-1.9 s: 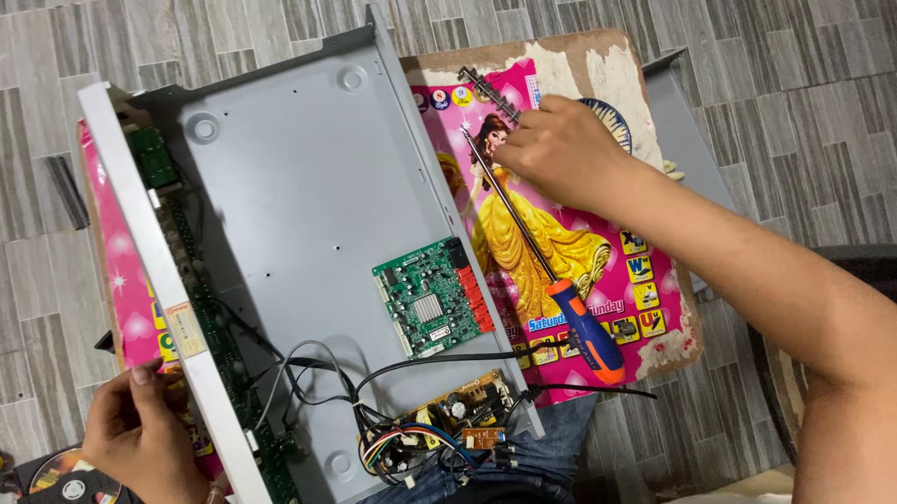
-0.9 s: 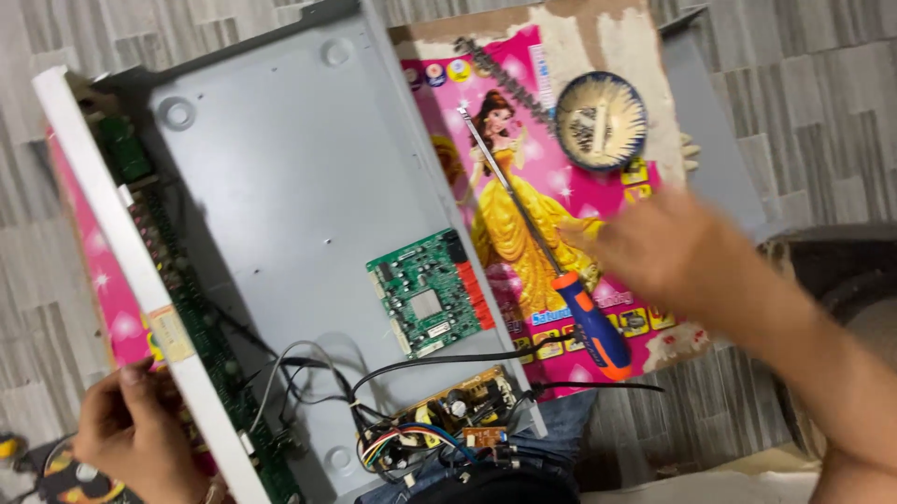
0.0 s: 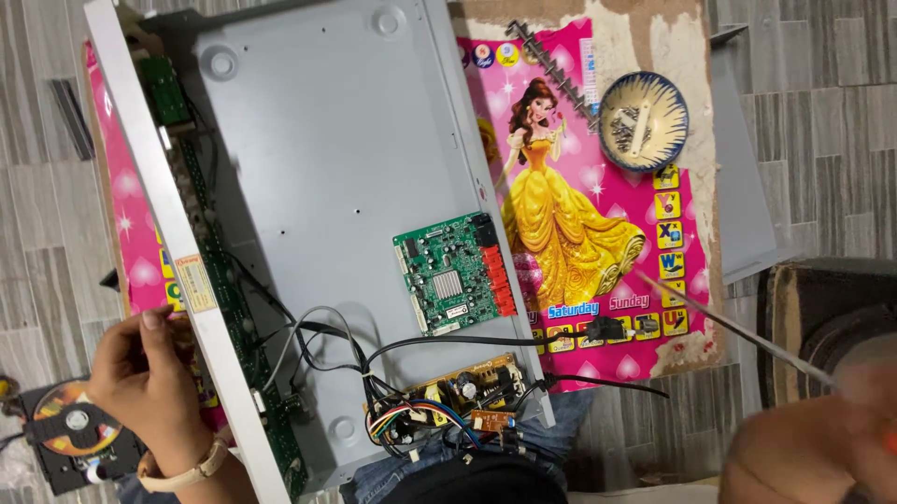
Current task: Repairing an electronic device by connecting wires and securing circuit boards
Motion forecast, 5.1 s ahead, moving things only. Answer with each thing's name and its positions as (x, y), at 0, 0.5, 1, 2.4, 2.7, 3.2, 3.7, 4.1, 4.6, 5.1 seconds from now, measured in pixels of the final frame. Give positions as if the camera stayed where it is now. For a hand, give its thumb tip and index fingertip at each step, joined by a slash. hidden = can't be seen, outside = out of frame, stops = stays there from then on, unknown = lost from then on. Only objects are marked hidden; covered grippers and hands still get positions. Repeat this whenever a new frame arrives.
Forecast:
blue and orange screwdriver: (755, 323) outside outside (754, 412) (666, 357) (663, 386) (721, 396) (793, 399) (750, 369) (643, 344)
multicolored wire bundle with red connector: (419, 406) (419, 406) (419, 406) (419, 406) (419, 406) (419, 406) (419, 406) (419, 406) (419, 406) (460, 499)
left hand: (147, 315)/(157, 321) (160, 317)/(168, 319) (146, 314)/(156, 314) (412, 336)/(437, 214) (408, 299)/(432, 220) (411, 302)/(431, 219) (399, 297)/(403, 211) (409, 459)/(415, 336) (489, 447)/(519, 405) outside/(518, 468)

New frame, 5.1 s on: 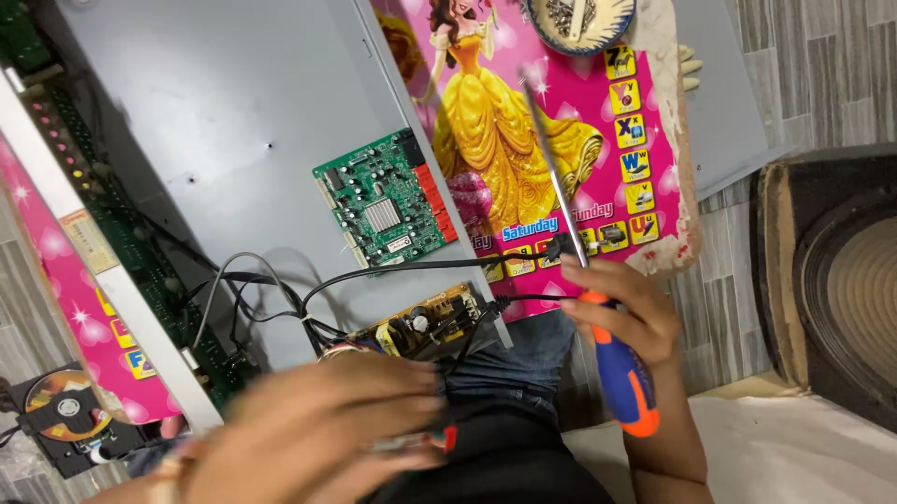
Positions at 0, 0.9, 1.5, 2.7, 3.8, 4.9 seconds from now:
blue and orange screwdriver: (584, 266) (540, 185) (526, 158) (503, 174) stops
small brown and green jack circuit board: hidden outside (67, 256) outside (204, 63) (325, 113)
multicolored wire bundle with red connector: (399, 442) (342, 305) stops
left hand: (419, 458)/(419, 403) outside (7, 296)/outside outside (238, 96)/(218, 35) (350, 133)/(343, 105)
right hand: (561, 314)/(566, 304) (551, 238)/(523, 220) (561, 226)/(519, 213) (529, 380)/(516, 367) (560, 338)/(555, 328) (552, 299)/(550, 298)

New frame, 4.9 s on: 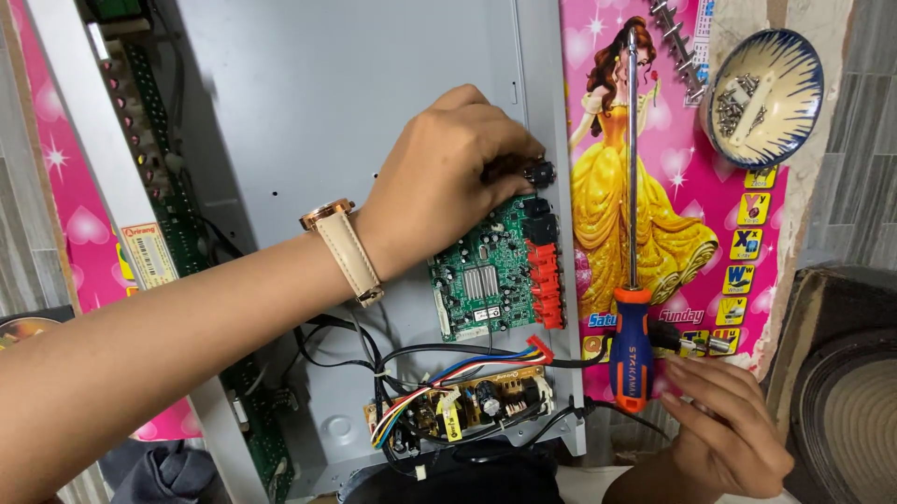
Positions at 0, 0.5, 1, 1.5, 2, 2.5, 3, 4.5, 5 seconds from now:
small brown and green jack circuit board: (524, 174) (529, 174) (529, 180) (532, 180) (533, 177) (521, 166) (528, 161) stops
left hand: (518, 189)/(528, 162) (521, 189)/(530, 161) (510, 183)/(533, 165) (478, 184)/(545, 171) (509, 162)/(538, 155) (500, 152)/(516, 153) (498, 151)/(511, 158) (495, 138)/(494, 154) (496, 140)/(500, 153)
right hand: (667, 400)/(667, 399) (663, 409)/(658, 398) (669, 396)/(666, 392) (652, 414)/(656, 398) (591, 270)/(573, 245) (508, 206)/(497, 195) (535, 187)/(516, 187) (541, 201)/(509, 191) (535, 192)/(514, 196)

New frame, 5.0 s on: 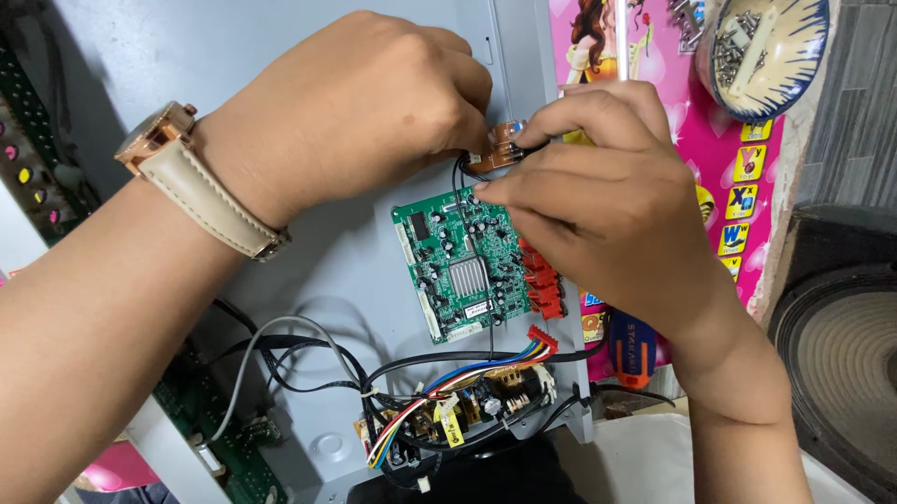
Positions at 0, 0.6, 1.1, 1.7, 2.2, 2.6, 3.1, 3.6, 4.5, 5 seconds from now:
small brown and green jack circuit board: (499, 147) (499, 151) (499, 150) (481, 159) (470, 162) (468, 174) (466, 167) (507, 160) stops
multicolored wire bundle with red connector: (448, 381) (448, 381) (448, 381) (448, 381) (448, 381) (448, 381) (448, 381) (448, 381) (485, 350) (406, 385)
left hand: (455, 129)/(461, 144) (453, 127)/(460, 144) (455, 133)/(461, 146) (457, 139)/(460, 151) (464, 138)/(455, 138) (458, 132)/(441, 137) (454, 135)/(458, 142) (450, 146)/(483, 157) (565, 429)/(515, 347) (411, 406)/(456, 334)
right hand: (507, 190)/(483, 197) (496, 200)/(478, 200) (498, 198)/(480, 201) (488, 191)/(491, 183) (483, 180)/(484, 187) (487, 194)/(494, 194) (468, 188)/(485, 184) (546, 234)/(530, 209) (625, 389)/(634, 380) (631, 407)/(642, 390)

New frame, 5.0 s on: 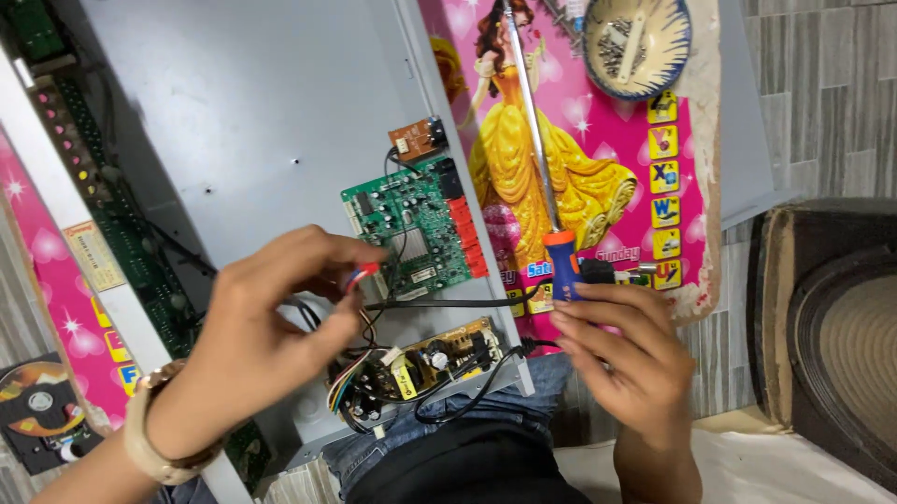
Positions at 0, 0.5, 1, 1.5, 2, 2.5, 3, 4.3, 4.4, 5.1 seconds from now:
multicolored wire bundle with red connector: (362, 315) (352, 319) (376, 324) (370, 318) (382, 342) (376, 343) (376, 301) (357, 316) stops
left hand: (350, 311)/(382, 259) (291, 296)/(293, 271) (312, 329)/(324, 285) (370, 434)/(359, 400) (419, 438)/(385, 378) (417, 399)/(412, 387) (430, 354)/(376, 302) (423, 337)/(373, 286) (424, 337)/(374, 284) (417, 335)/(365, 285)
right hand: (556, 341)/(558, 321) (578, 329)/(591, 307) (571, 347)/(578, 337) (457, 279)/(423, 257) (454, 390)/(450, 399) (443, 411)/(432, 390) (416, 271)/(383, 250) (389, 277)/(392, 272) (389, 278)/(394, 276) (398, 278)/(413, 281)

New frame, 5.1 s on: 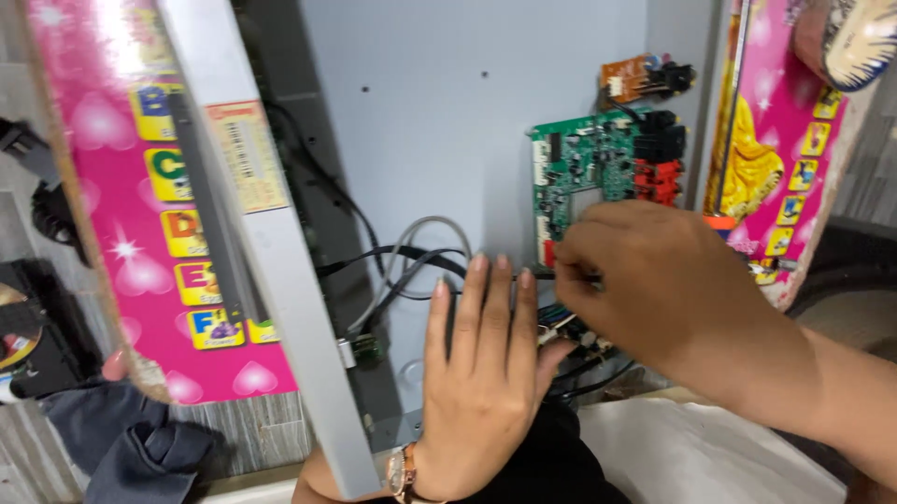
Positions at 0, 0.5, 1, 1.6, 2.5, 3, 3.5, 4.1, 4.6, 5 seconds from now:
multicolored wire bundle with red connector: (558, 319) (559, 316) (561, 313) (562, 313) (560, 282) (553, 287) (572, 274) (565, 280) (544, 276) (540, 269)
right hand: (566, 270)/(587, 277) (569, 272)/(582, 277) (575, 269)/(569, 265) (571, 253)/(602, 270) (587, 252)/(588, 185) (570, 261)/(553, 235) (591, 256)/(569, 232) (570, 266)/(582, 260) (552, 261)/(571, 262) (556, 257)/(563, 253)

